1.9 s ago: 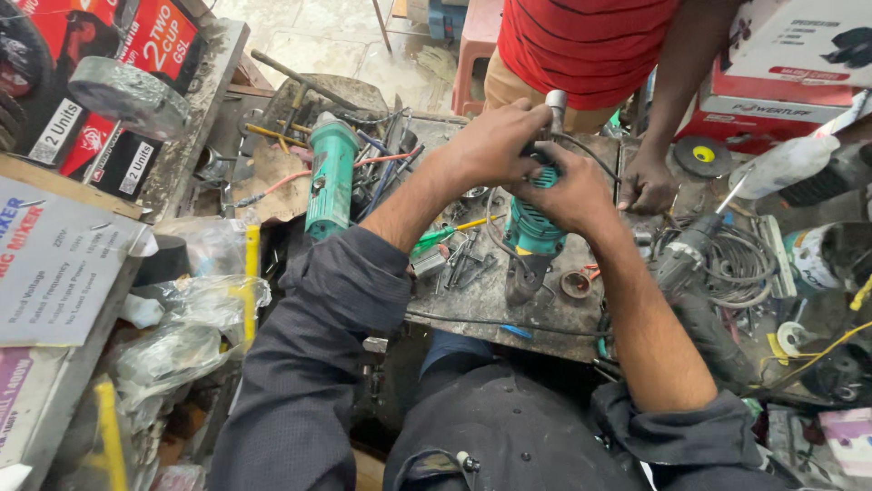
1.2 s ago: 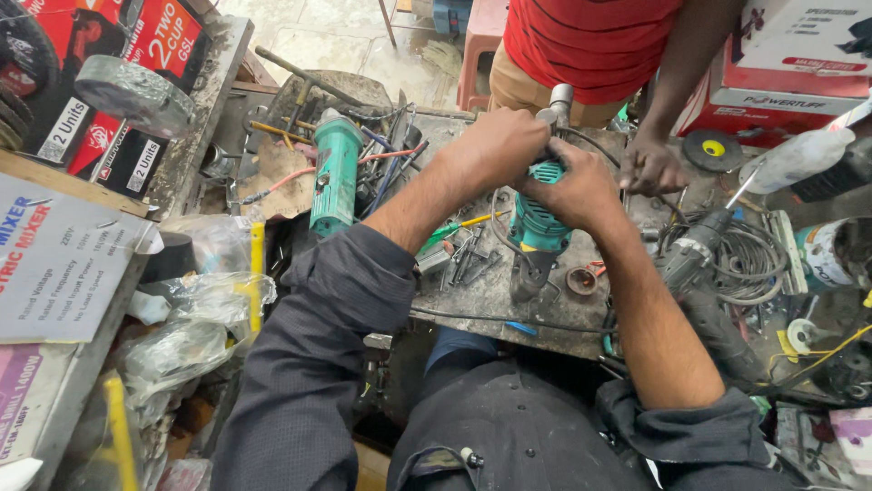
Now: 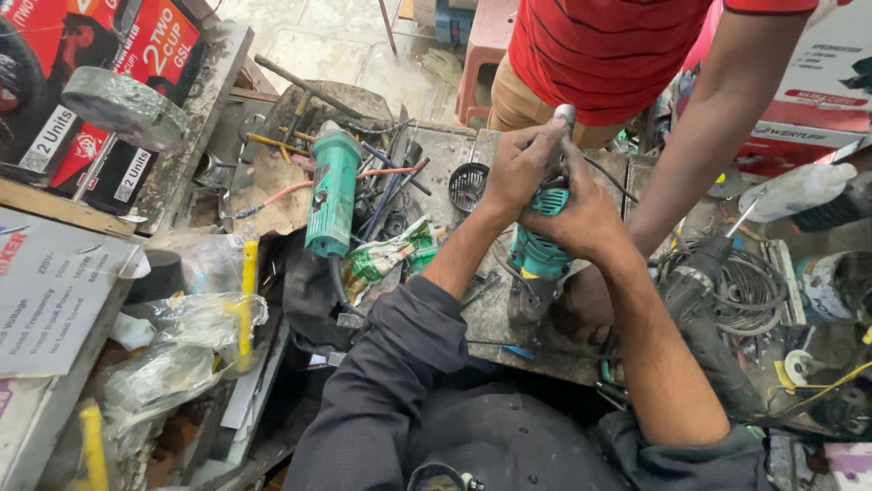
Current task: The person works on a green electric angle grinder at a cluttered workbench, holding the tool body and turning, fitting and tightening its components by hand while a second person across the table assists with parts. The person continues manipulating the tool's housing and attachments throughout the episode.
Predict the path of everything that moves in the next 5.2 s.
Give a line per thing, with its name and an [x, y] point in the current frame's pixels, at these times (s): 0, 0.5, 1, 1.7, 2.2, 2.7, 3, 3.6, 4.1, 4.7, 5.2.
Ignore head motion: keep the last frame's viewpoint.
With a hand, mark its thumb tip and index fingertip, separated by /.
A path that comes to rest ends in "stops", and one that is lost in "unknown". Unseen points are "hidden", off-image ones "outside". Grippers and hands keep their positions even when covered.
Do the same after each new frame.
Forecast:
left hand: [558, 122]/[558, 153] [556, 136]/[560, 144] [571, 131]/[561, 164] [519, 143]/[522, 176] [496, 173]/[501, 214] [503, 210]/[508, 242] [571, 207]/[537, 189] [526, 213]/[535, 187] [514, 222]/[529, 207] [523, 233]/[540, 202] [524, 210]/[525, 178]
right hand: [522, 219]/[568, 133] [520, 221]/[568, 133] [516, 224]/[556, 145] [517, 215]/[559, 134] [522, 203]/[546, 144] [521, 203]/[539, 152] [534, 202]/[542, 151] [529, 201]/[540, 154] [528, 200]/[537, 154] [532, 204]/[538, 157] [528, 198]/[538, 157]

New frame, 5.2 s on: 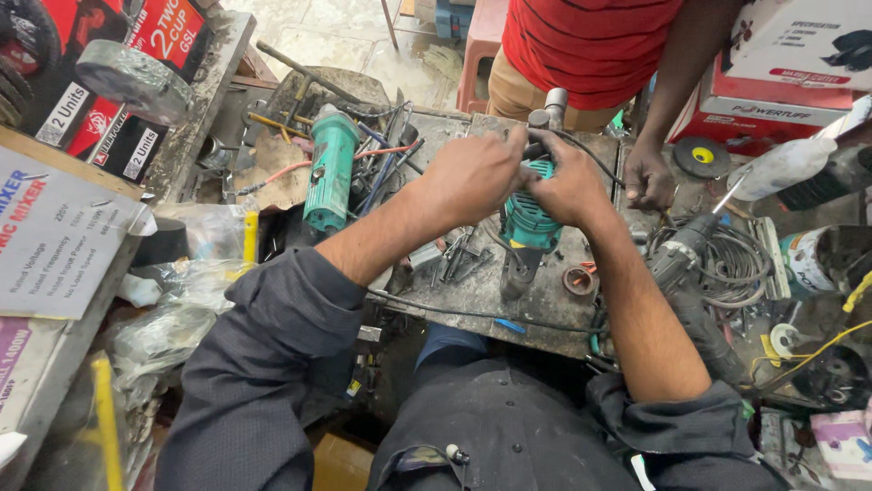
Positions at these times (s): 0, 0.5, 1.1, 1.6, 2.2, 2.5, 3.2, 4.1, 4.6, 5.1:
left hand: [513, 182]/[515, 151] [514, 192]/[512, 174] [515, 216]/[536, 180] [509, 206]/[524, 178] [508, 201]/[537, 184] [515, 195]/[508, 176] [507, 212]/[532, 174] [516, 205]/[516, 166] [507, 205]/[500, 173] [499, 199]/[513, 179]

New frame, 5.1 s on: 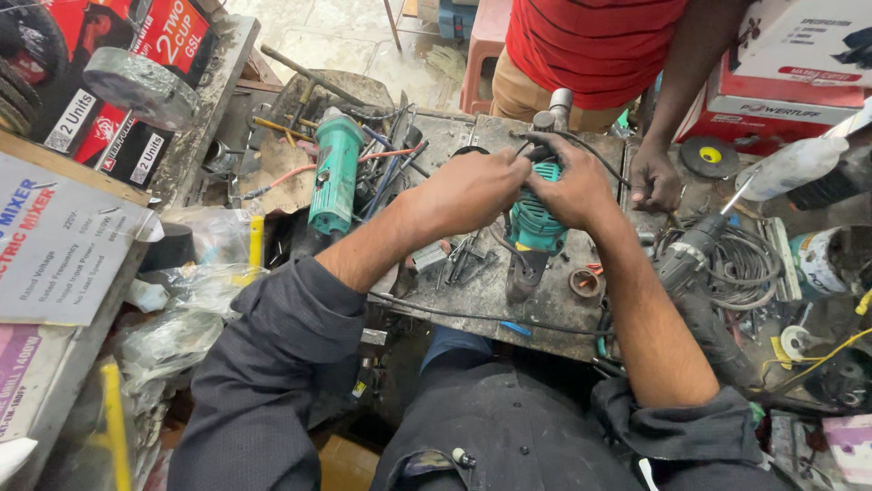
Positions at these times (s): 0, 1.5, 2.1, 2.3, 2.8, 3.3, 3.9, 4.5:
left hand: [504, 201]/[518, 181] [521, 202]/[529, 166] [504, 205]/[524, 181] [504, 221]/[529, 178] [516, 213]/[513, 175] [513, 206]/[505, 180] [504, 213]/[529, 195] [500, 213]/[534, 190]

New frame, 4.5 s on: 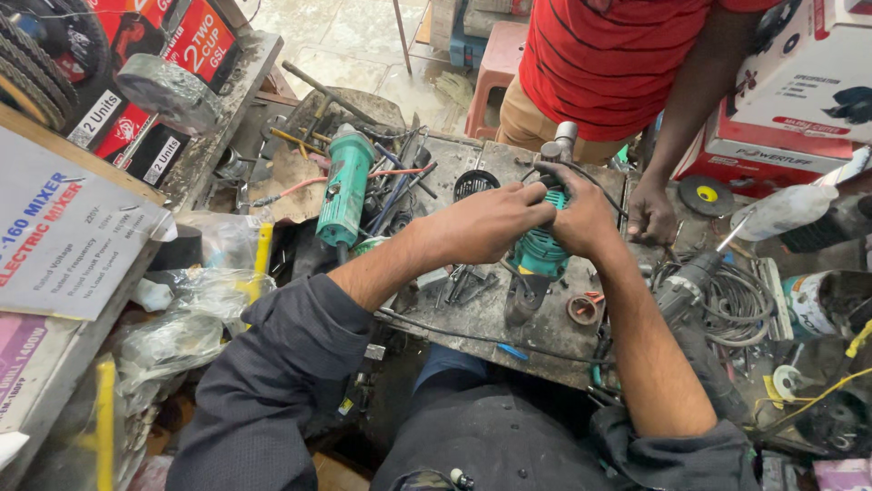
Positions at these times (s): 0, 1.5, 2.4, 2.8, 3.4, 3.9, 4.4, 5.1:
green angle grinder with dark metal head: [538, 252] [541, 257] [538, 251] [539, 253] [541, 251] [538, 253] [538, 254] [536, 287]
left hand: [505, 237]/[541, 217] [533, 206]/[536, 236] [515, 200]/[523, 205] [524, 207]/[522, 223] [531, 201]/[535, 213] [527, 212]/[527, 226] [532, 193]/[529, 222] [615, 172]/[621, 176]
right hand: [536, 207]/[541, 163] [532, 201]/[540, 170] [531, 199]/[538, 168] [535, 198]/[540, 166] [535, 199]/[538, 168] [535, 199]/[539, 169] [534, 199]/[536, 171] [588, 233]/[597, 193]

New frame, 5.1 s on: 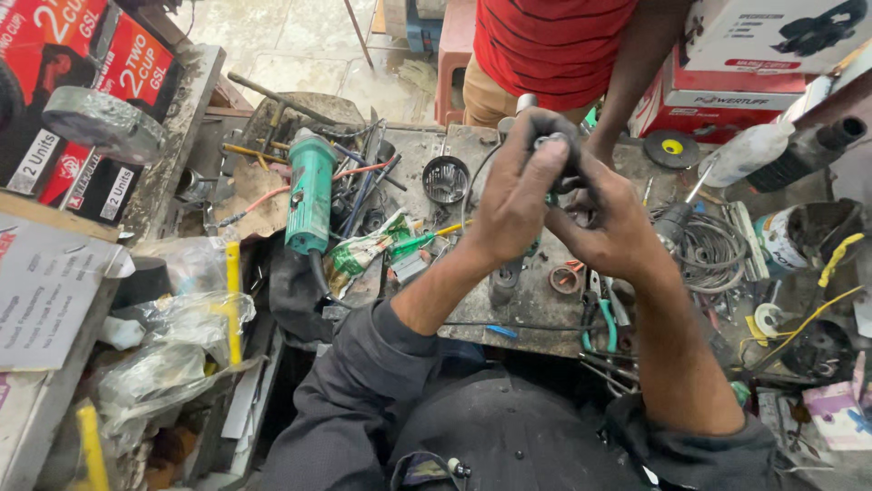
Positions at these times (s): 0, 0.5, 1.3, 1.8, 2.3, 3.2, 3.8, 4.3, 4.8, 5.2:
green angle grinder with dark metal head: [510, 266] [513, 230] [514, 236] stops
black cylindrical side handle: [556, 153] [600, 151] [579, 152] [575, 154] [565, 154] [576, 157] [570, 153] [567, 158] [568, 157] [578, 150]
left hand: [563, 141]/[571, 144] [539, 168]/[533, 170] [538, 173]/[532, 176] [533, 177]/[528, 173] [530, 179]/[529, 173] stops
right hand: [552, 204]/[556, 164] [574, 183]/[640, 115] [555, 183]/[604, 121] [558, 158]/[567, 131] [558, 154]/[550, 125] [553, 162]/[553, 124] [557, 152]/[555, 124] [561, 158]/[557, 126] stops

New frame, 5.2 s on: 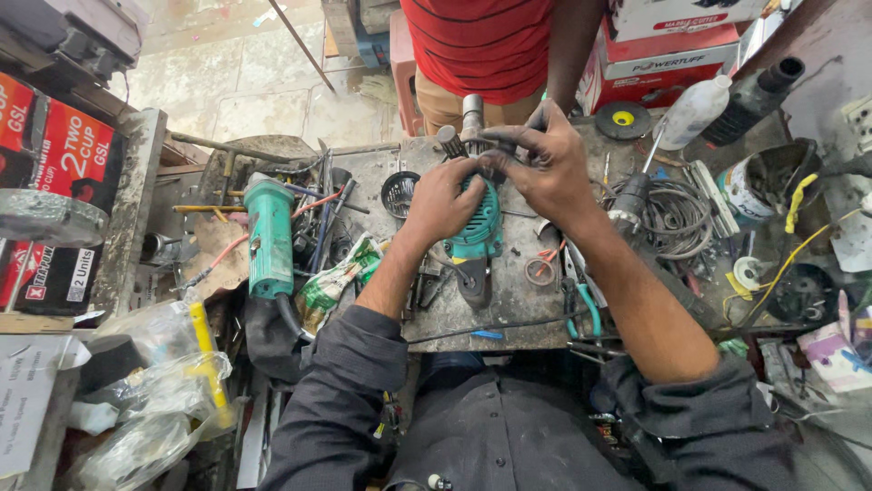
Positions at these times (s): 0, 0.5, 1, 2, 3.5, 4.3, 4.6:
black cylindrical side handle: [512, 145] [509, 148] [497, 156] [514, 146] [517, 150] [516, 144] [500, 155]
left hand: [480, 183]/[476, 169] [480, 181]/[476, 167] [481, 180]/[476, 170] [509, 179]/[495, 146] [513, 179]/[501, 148] [504, 180]/[496, 141] [504, 175]/[497, 155]

